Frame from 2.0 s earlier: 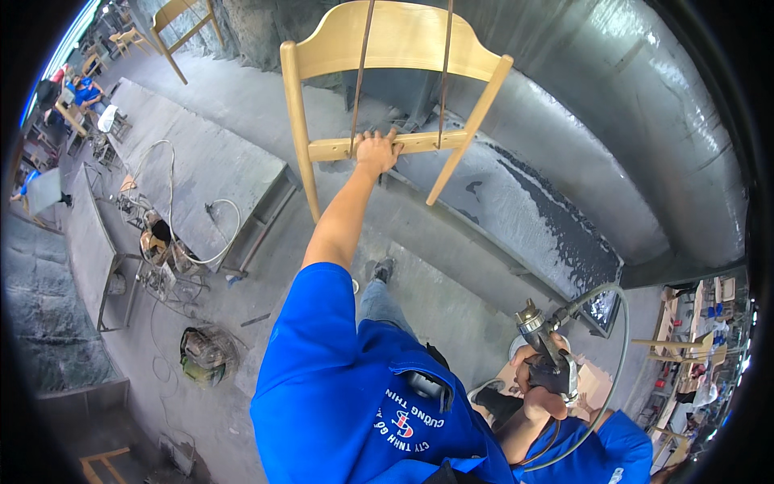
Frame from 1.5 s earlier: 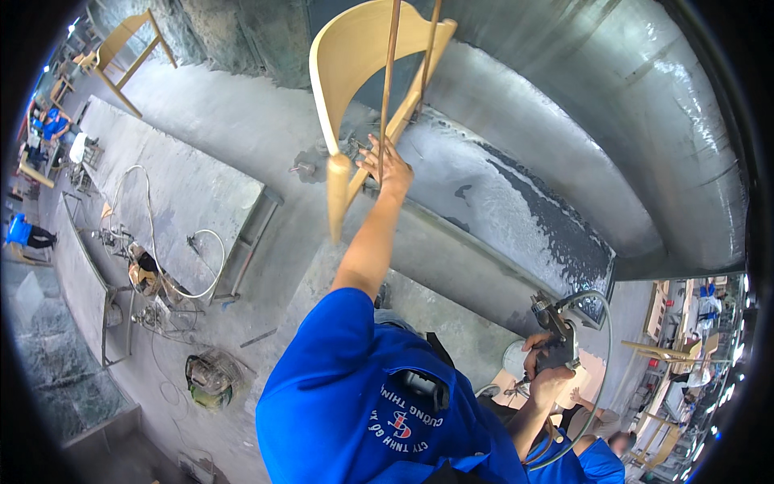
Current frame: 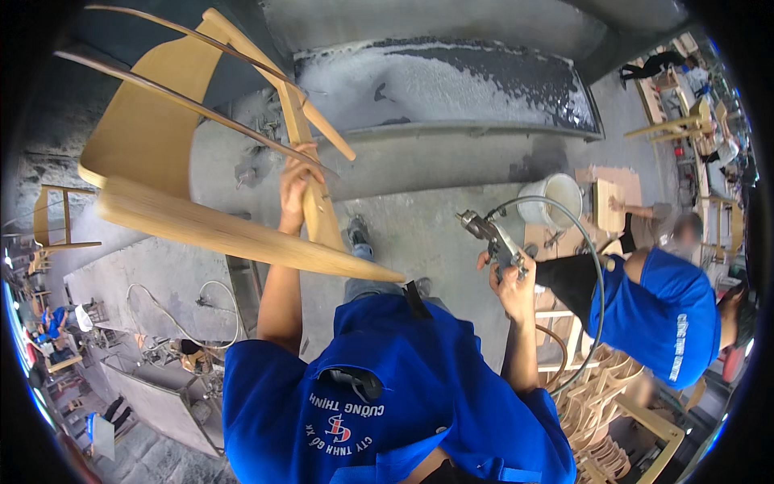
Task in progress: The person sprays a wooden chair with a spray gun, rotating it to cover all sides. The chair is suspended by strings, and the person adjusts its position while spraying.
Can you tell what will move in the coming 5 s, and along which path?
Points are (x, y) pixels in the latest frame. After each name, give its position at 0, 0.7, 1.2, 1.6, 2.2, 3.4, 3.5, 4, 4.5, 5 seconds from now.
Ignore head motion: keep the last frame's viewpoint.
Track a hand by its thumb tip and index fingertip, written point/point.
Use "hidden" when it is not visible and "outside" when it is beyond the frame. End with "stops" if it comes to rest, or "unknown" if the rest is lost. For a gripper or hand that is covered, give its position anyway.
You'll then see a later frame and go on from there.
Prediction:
wooden chair back frame: (193, 151) (225, 219) (242, 181) (233, 184) (229, 128) (166, 118) (164, 113) (163, 105) (181, 91) (161, 73)
metal spray gun with hoses: (496, 242) (527, 301) (552, 295) (567, 316) (577, 336) (519, 296) (506, 287) (328, 209) (294, 174) (297, 177)
left hand: (308, 181)/(318, 182) (324, 220)/(330, 230) (319, 220)/(320, 227) (307, 199)/(308, 206) (260, 150)/(273, 147) (211, 166)/(209, 167) (210, 158)/(207, 161) (189, 144)/(177, 135) (248, 160)/(233, 142) (188, 120)/(183, 112)
right hand: (513, 269)/(488, 236) (538, 318)/(516, 299) (571, 342)/(541, 273) (592, 355)/(557, 297) (602, 377)/(566, 311) (539, 328)/(510, 286) (525, 318)/(497, 278) (322, 238)/(341, 215) (283, 198)/(311, 190) (285, 194)/(314, 202)

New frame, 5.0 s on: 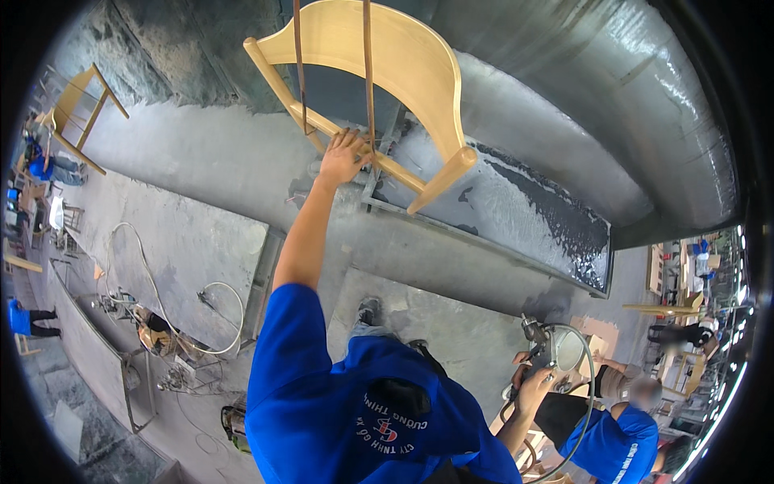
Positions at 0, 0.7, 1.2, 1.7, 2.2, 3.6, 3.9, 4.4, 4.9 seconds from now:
wooden chair back frame: (369, 73) (377, 106) (401, 159) (391, 147) (378, 137) (306, 73) (308, 72) (321, 75) (307, 71)
metal spray gun with hoses: (539, 346) (480, 379) (501, 451) (470, 461) (386, 398) (508, 348) (547, 346) (635, 368) (726, 270)
left hand: (367, 155)/(363, 138) (417, 201)/(405, 190) (459, 254)/(442, 244) (454, 250)/(436, 242) (434, 230)/(419, 223) (341, 159)/(332, 151) (336, 156)/(330, 152) (337, 169)/(326, 157) (334, 167)/(317, 152)
right hand: (552, 367)/(528, 359) (500, 428)/(475, 359) outside/(493, 434) outside/(466, 443) (375, 424)/(378, 381) (509, 407)/(509, 324) (551, 399)/(543, 325) (647, 446)/(637, 346) unknown

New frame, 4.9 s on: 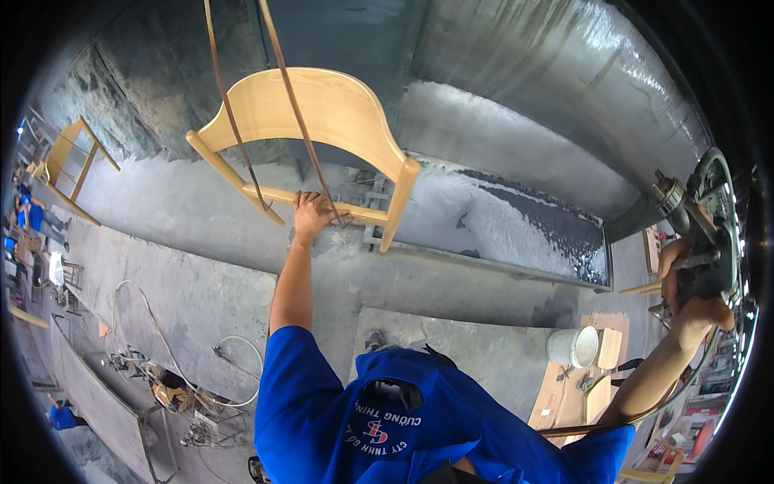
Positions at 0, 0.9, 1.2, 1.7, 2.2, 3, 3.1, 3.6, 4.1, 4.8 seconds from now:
wooden chair back frame: (308, 123) (296, 158) (292, 129) (277, 136) (275, 147) (290, 179) (286, 181) (267, 168) (276, 162) (247, 166)
metal spray gun with hoses: (699, 236) (534, 13) outside (634, 41) (678, 145) (571, 276) (567, 281) (563, 300) (567, 314) (541, 321)
left hand: (345, 214)/(327, 201) (303, 232)/(311, 237) (333, 180)/(323, 169) (323, 181)/(311, 172) (322, 195)/(311, 186) (324, 227)/(310, 233) (314, 229)/(300, 236) (311, 218)/(301, 231) (317, 220)/(307, 231) (297, 216)/(288, 231)
right hand: (730, 336)/(691, 207) (615, 38)/(555, 54) outside unknown

